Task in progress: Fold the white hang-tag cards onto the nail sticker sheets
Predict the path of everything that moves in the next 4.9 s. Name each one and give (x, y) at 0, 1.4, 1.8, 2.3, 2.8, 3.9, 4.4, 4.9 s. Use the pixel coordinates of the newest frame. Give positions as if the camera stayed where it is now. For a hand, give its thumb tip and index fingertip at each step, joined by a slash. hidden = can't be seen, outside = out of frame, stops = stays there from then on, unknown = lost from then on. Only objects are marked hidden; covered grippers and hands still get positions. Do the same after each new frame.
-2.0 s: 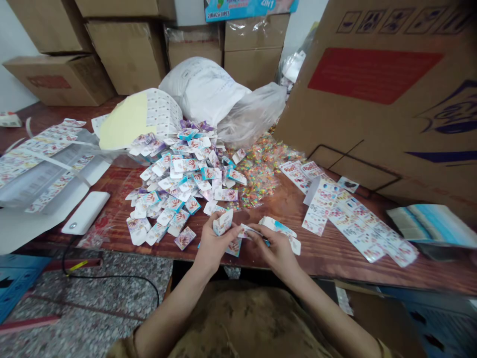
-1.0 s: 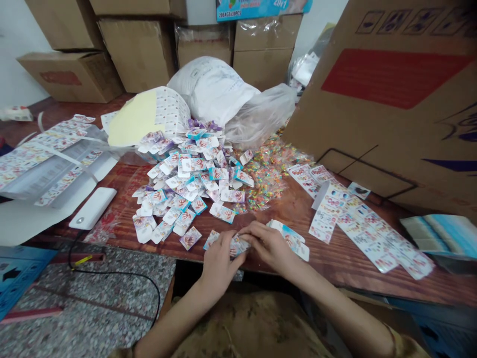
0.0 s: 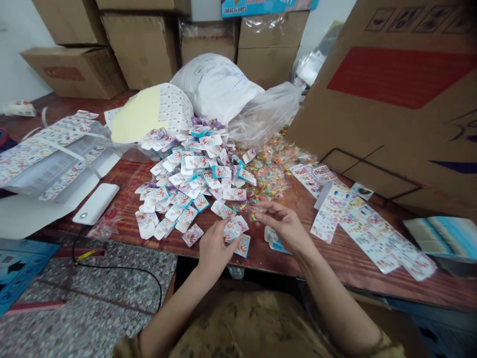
small blue and white nail sticker box: (235, 229) (245, 232) (246, 236) (243, 240) (245, 244) (240, 244) (228, 245) (228, 245)
small blue and white nail sticker box: (223, 210) (223, 210) (223, 210) (223, 210) (223, 210) (223, 210) (218, 215) (245, 226)
left hand: (238, 234)/(231, 221) (250, 233)/(244, 219) (241, 226)/(245, 226) (236, 226)/(235, 219) (238, 229)/(237, 220) (227, 254)/(224, 241) (222, 228)/(213, 213) (255, 226)/(255, 225)
right hand: (256, 216)/(255, 207) (258, 229)/(262, 204) (260, 227)/(261, 208) (251, 235)/(246, 234) (252, 237)/(246, 234) (239, 231)/(239, 230) (226, 227)/(230, 224) (356, 184)/(361, 180)

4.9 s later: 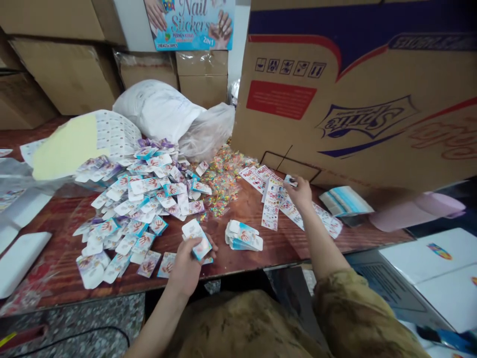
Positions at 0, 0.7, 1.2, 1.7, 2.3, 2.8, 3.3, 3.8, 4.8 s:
small blue and white nail sticker box: (197, 240) (206, 238) (231, 224) (207, 236) (203, 242) (195, 239) (198, 244) (195, 242) (211, 256)
nail sticker sheet: (272, 206) (265, 214) (267, 213) (228, 247) (222, 244) (217, 241) (219, 237) (215, 241) (216, 247)
left hand: (204, 237)/(206, 236) (225, 238)/(220, 237) (248, 226)/(239, 220) (230, 237)/(217, 235) (223, 244)/(211, 239) (216, 239)/(206, 238) (214, 238)/(206, 239) (214, 238)/(204, 240) (214, 262)/(213, 250)
right hand: (281, 179)/(285, 175) (269, 196)/(272, 189) (272, 195)/(274, 206) (238, 225)/(229, 225) (228, 232)/(221, 229) (219, 245)/(211, 237) (219, 238)/(215, 236) (220, 236)/(215, 234) (214, 246)/(212, 244)

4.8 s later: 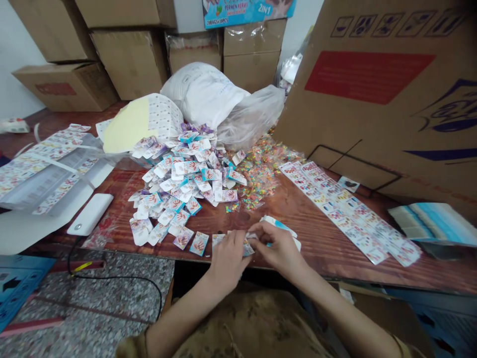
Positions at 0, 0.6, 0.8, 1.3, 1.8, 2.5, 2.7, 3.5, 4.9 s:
small blue and white nail sticker box: (244, 245) (221, 226) (221, 224) (231, 229) (234, 231) (240, 239) (238, 241) (241, 243) (243, 245)
small clear packet of colorful candy: hidden hidden (239, 202) (235, 220) hidden hidden hidden hidden hidden
left hand: (244, 250)/(244, 239) (223, 233)/(218, 216) (225, 230)/(219, 216) (234, 233)/(232, 217) (244, 236)/(239, 218) (233, 229)/(239, 229) (231, 229)/(231, 222) (234, 230)/(232, 223) (195, 246)/(189, 240)
right hand: (249, 236)/(246, 233) (240, 211)/(231, 205) (245, 211)/(235, 206) (241, 225)/(230, 219) (244, 224)/(240, 203) (241, 230)/(236, 220) (243, 231)/(237, 231) (247, 240)/(238, 232) (242, 255)/(242, 240)

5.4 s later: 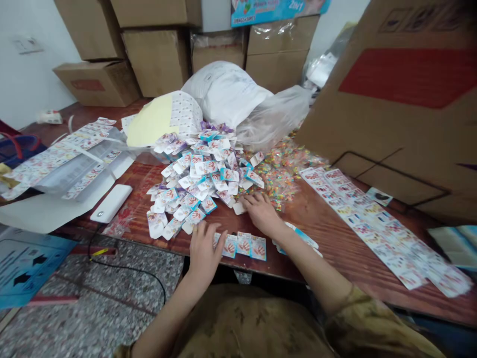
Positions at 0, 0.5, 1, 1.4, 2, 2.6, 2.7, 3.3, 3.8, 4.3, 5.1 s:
small purple and white nail sticker box: (243, 205) (237, 215) (250, 218) (262, 214) (284, 207) (273, 218) (272, 220) (257, 215) (271, 234) (266, 241) (256, 228)
nail sticker sheet: hidden (348, 185) (350, 187) (360, 174) (330, 221) (299, 238) (299, 242) (289, 236) (290, 230) hidden hidden
small clear packet of colorful candy: hidden hidden hidden hidden hidden hidden hidden hidden hidden (277, 209) (268, 218)
left hand: (223, 232)/(220, 225) (255, 218)/(246, 214) (269, 224)/(259, 228) (290, 226)/(281, 223) (312, 217)/(301, 213) (300, 230)/(283, 224) (298, 230)/(282, 225) (283, 228)/(269, 224) (284, 245)/(271, 240) (271, 243)/(267, 247) (262, 231)/(263, 227)
right hand: (253, 208)/(240, 198) (310, 199)/(309, 193) (340, 209)/(352, 205) (361, 195)/(370, 186) (316, 221)/(308, 214) (302, 222)/(291, 217) (302, 224)/(292, 215) (282, 239)/(274, 222) (294, 233)/(282, 231) (280, 231)/(269, 229) (270, 218)/(268, 208)

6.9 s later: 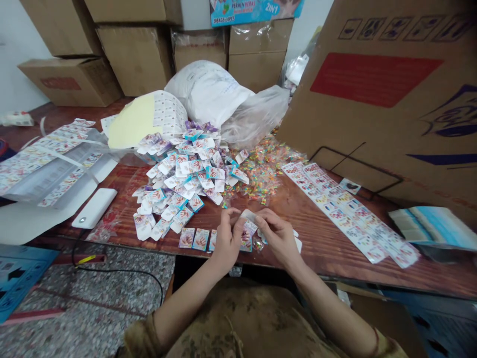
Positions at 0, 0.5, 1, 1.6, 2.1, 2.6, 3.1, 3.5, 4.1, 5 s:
small purple and white nail sticker box: (247, 224) (245, 232) (238, 233) (250, 242) stops
small blue and white nail sticker box: (240, 175) (240, 175) (240, 175) (240, 175) (240, 175) (240, 175) (240, 175) (253, 209) (243, 208) (257, 206)
nail sticker sheet: hidden hidden hidden hidden hidden hidden hidden (320, 175) (321, 182) (338, 175)
left hand: (242, 217)/(241, 216) (240, 220)/(238, 216) (236, 222)/(237, 222) (247, 232)/(248, 231) (247, 234)/(248, 233) (255, 237)/(254, 237) (233, 221)/(233, 220) (243, 215)/(247, 199) (254, 210)/(246, 203) (281, 215)/(269, 207)
right hand: (253, 219)/(248, 222) (251, 225)/(248, 222) (256, 232)/(252, 226) (270, 236)/(268, 238) (285, 211)/(282, 210) (274, 229)/(277, 210) (243, 182)/(241, 174) (257, 214)/(249, 206) (319, 205)/(332, 198) (334, 190)/(335, 198)

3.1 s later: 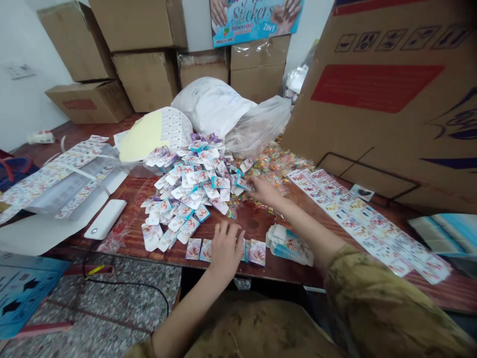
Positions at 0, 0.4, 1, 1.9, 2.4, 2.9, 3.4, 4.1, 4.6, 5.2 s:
small blue and white nail sticker box: (246, 184) (260, 219) (250, 218) (265, 216) (273, 226) (253, 226) (249, 229) (244, 230) (258, 242) (261, 245)
nail sticker sheet: hidden (328, 183) (331, 189) (347, 183) (304, 231) (289, 238) (278, 237) (274, 235) (276, 234) hidden
left hand: (240, 231)/(240, 230) (251, 225)/(254, 208) (262, 220)/(253, 212) (289, 225)/(277, 217) (289, 226)/(278, 223) (274, 231)/(264, 226) (266, 235)/(258, 228) (261, 235)/(253, 229) (253, 251)/(255, 232) (258, 254)/(256, 233)
right hand: (249, 191)/(247, 183) (265, 224)/(257, 215) (331, 213)/(344, 205) (345, 198)/(346, 207) (296, 227)/(289, 214) (277, 238)/(269, 225) (271, 237)/(265, 230) (271, 236)/(267, 239) (272, 236)/(269, 235) (276, 222)/(272, 223)

